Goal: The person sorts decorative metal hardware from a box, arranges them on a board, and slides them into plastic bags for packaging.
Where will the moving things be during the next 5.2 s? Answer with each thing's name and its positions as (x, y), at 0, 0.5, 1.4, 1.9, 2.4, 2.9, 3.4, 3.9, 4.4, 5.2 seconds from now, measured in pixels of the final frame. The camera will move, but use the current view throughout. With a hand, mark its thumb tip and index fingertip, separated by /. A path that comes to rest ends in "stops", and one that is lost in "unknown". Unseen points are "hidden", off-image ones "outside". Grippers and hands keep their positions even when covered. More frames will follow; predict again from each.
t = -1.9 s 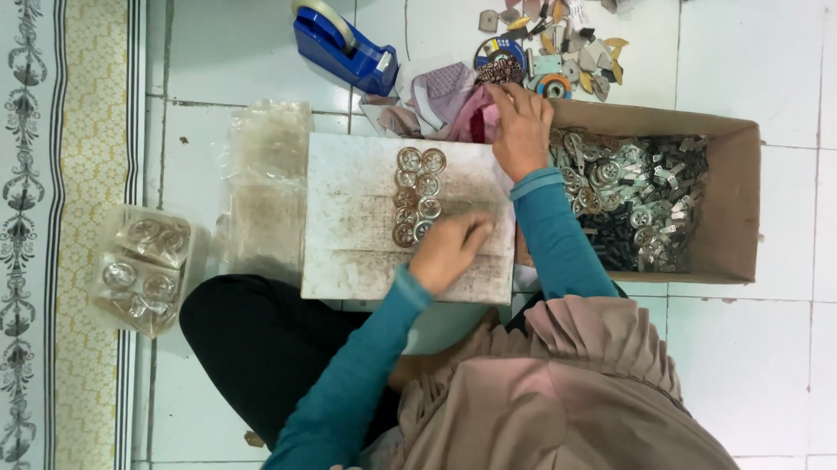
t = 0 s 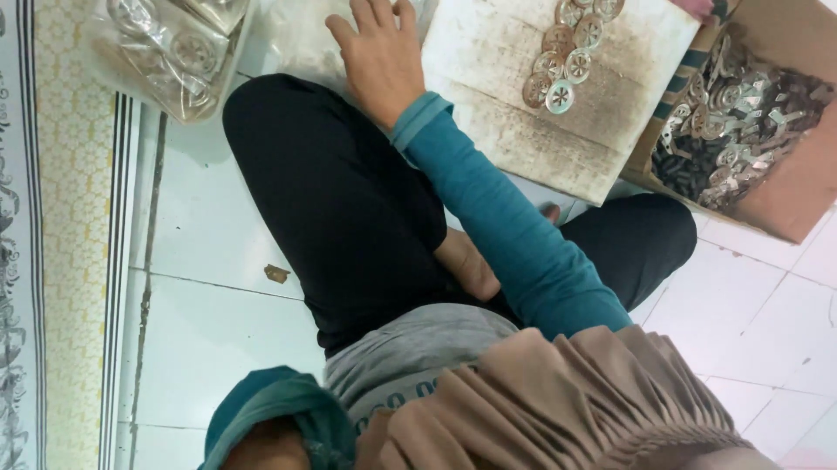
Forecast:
clear plastic bag: hidden (336, 29) (334, 20) (412, 23) (538, 44) (493, 82) (495, 201) (533, 224) (543, 218) (531, 220)
pair of silver metal discs: (569, 81) (569, 81) (569, 81) (569, 81) (569, 81) (569, 81) (569, 81) (565, 95) (559, 93) (561, 110)
right hand: (353, 34)/(338, 19) (348, 32)/(341, 31) (354, 19)/(354, 19) outside outside (529, 145)/(571, 85) (512, 201)/(528, 153) (553, 107)/(575, 71) (545, 105)/(570, 82) (550, 115)/(576, 95)

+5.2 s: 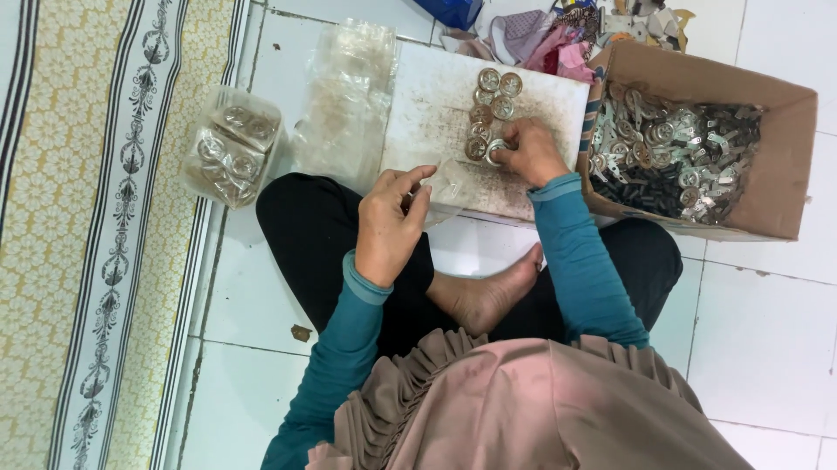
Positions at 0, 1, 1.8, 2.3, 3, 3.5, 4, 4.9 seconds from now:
clear plastic bag: (447, 192) (467, 122) (459, 132) (461, 129) (501, 116) (499, 107) (450, 110) (464, 104)
pair of bronze metal discs: (477, 142) hidden hidden (483, 145) (569, 99) hidden hidden hidden
left hand: (422, 188)/(431, 166) (432, 101)/(448, 60) (429, 109)/(442, 85) (441, 110)/(455, 86) (471, 99)/(490, 71) (480, 75)/(494, 49) (434, 74)/(455, 75) (433, 86)/(459, 56)
right hand: (490, 155)/(506, 138) (497, 134)/(487, 128) (522, 104)/(526, 71) (467, 150)/(490, 131) (574, 104)/(593, 96) (528, 70)/(534, 57) (508, 109)/(510, 94) (495, 125)/(501, 117)

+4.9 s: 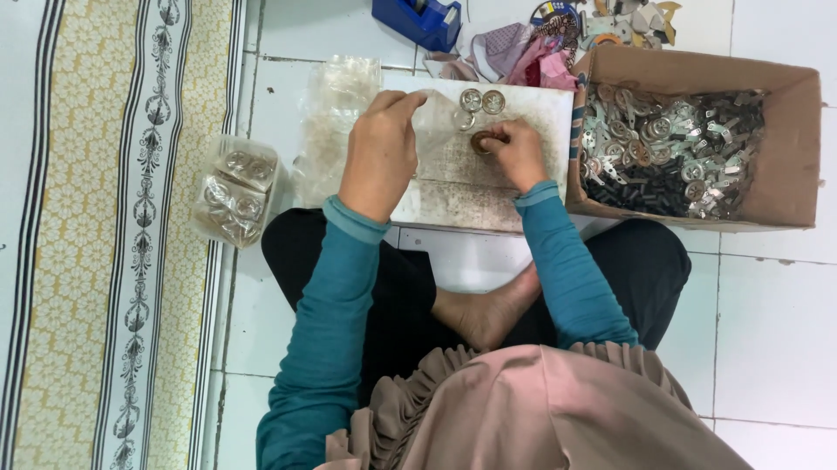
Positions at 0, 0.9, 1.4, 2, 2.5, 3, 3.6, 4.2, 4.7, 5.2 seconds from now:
clear plastic bag: (434, 137) (438, 128) (442, 127) (442, 118) (439, 130) (428, 125) (418, 129) (435, 123) stops
pair of ornate metal discs: (483, 101) (483, 101) (481, 102) (477, 98) (477, 88) (423, 129) hidden hidden hidden hidden
single round metal disc: (463, 119) (463, 119) (463, 119) (463, 119) (463, 119) (463, 119) (459, 122) (481, 108) hidden hidden
left hand: (403, 123)/(424, 93) (408, 95)/(436, 64) (401, 109)/(428, 75) (401, 102)/(426, 68) (407, 111)/(432, 88) (392, 103)/(421, 74) (387, 114)/(408, 84) (406, 116)/(428, 87) (415, 113)/(446, 81) (415, 150)/(392, 78)
right hand: (482, 142)/(488, 133) (512, 81)/(511, 71) (491, 102)/(500, 81) (473, 102)/(471, 82) (473, 89)/(481, 74) (454, 79)/(456, 62) (461, 114)/(464, 98) (481, 114)/(481, 103) (444, 123)/(438, 112) (431, 127)/(440, 119)

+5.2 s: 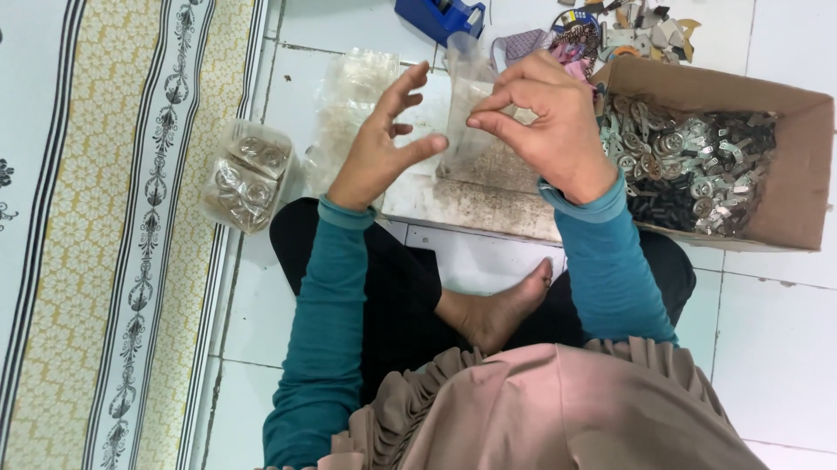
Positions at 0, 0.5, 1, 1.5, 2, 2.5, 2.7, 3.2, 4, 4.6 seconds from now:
clear plastic bag: (468, 111) (528, 132) (494, 127) (506, 134) (491, 134) (519, 150) (526, 151) (455, 166) stops
left hand: (448, 141)/(429, 67) (481, 192)/(490, 192) (474, 186)/(475, 191) (481, 196)/(483, 170) (491, 212)/(494, 199) (495, 217)/(496, 204) (479, 194)/(480, 186) (406, 141)/(444, 129) (450, 221)/(470, 200) (454, 221)/(467, 207)
right hand: (467, 118)/(477, 111) (571, 43)/(589, 49) (491, 178)/(493, 169) (521, 173)/(521, 165) (502, 179)/(497, 176) (511, 173)/(511, 161) (523, 154)/(530, 138) (491, 218)/(474, 207) (483, 230)/(469, 208) (477, 230)/(476, 220)

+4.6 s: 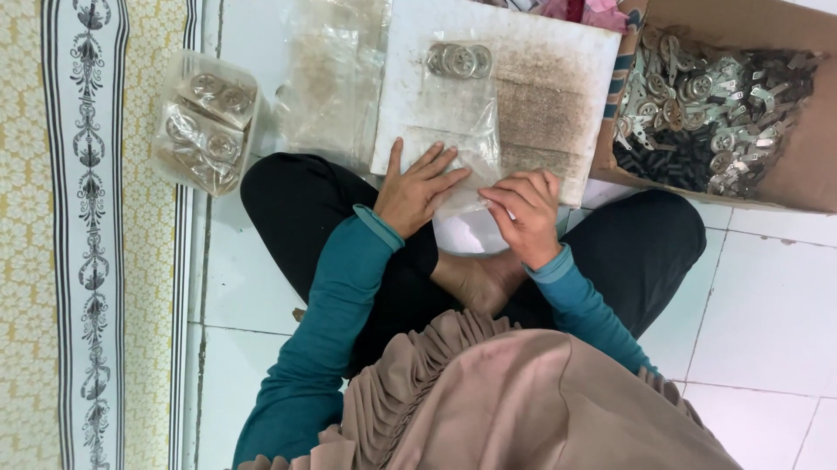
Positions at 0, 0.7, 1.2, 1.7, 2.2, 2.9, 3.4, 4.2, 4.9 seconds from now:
left hand: (454, 187)/(470, 171) (457, 190)/(465, 153) (450, 183)/(464, 165) (431, 144)/(415, 107) (477, 161)/(468, 117) (486, 177)/(486, 128) (488, 185)/(492, 137) (461, 168)/(458, 133) (451, 165)/(457, 143)
right hand: (483, 201)/(481, 191) (489, 194)/(476, 171) (501, 176)/(472, 158) (491, 136)/(503, 111) (492, 140)/(488, 124) (511, 110)/(514, 96) (494, 94)/(500, 97) (465, 181)/(472, 145) (468, 172)/(473, 149)

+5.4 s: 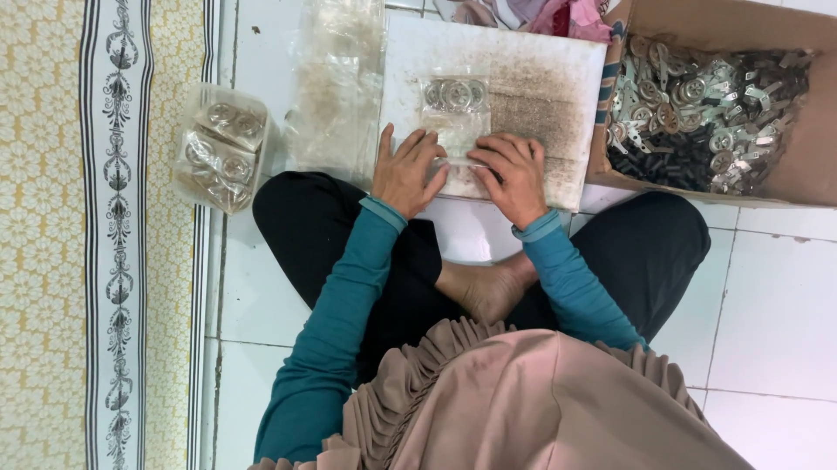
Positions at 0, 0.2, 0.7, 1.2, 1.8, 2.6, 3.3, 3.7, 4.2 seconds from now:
left hand: (447, 164)/(441, 156) (445, 162)/(439, 147) (428, 143)/(432, 127) (444, 153)/(455, 137) (442, 153)/(454, 137) (441, 143)/(445, 137) (440, 121)/(430, 107) (472, 149)/(465, 114) (474, 150)/(468, 110)
right hand: (473, 164)/(470, 152) (476, 153)/(475, 148) (479, 143)/(488, 116) (476, 141)/(470, 132) (461, 158)/(472, 129) (483, 144)/(482, 140) (486, 115)/(487, 112) (481, 108)/(487, 105) (496, 89)/(499, 85)

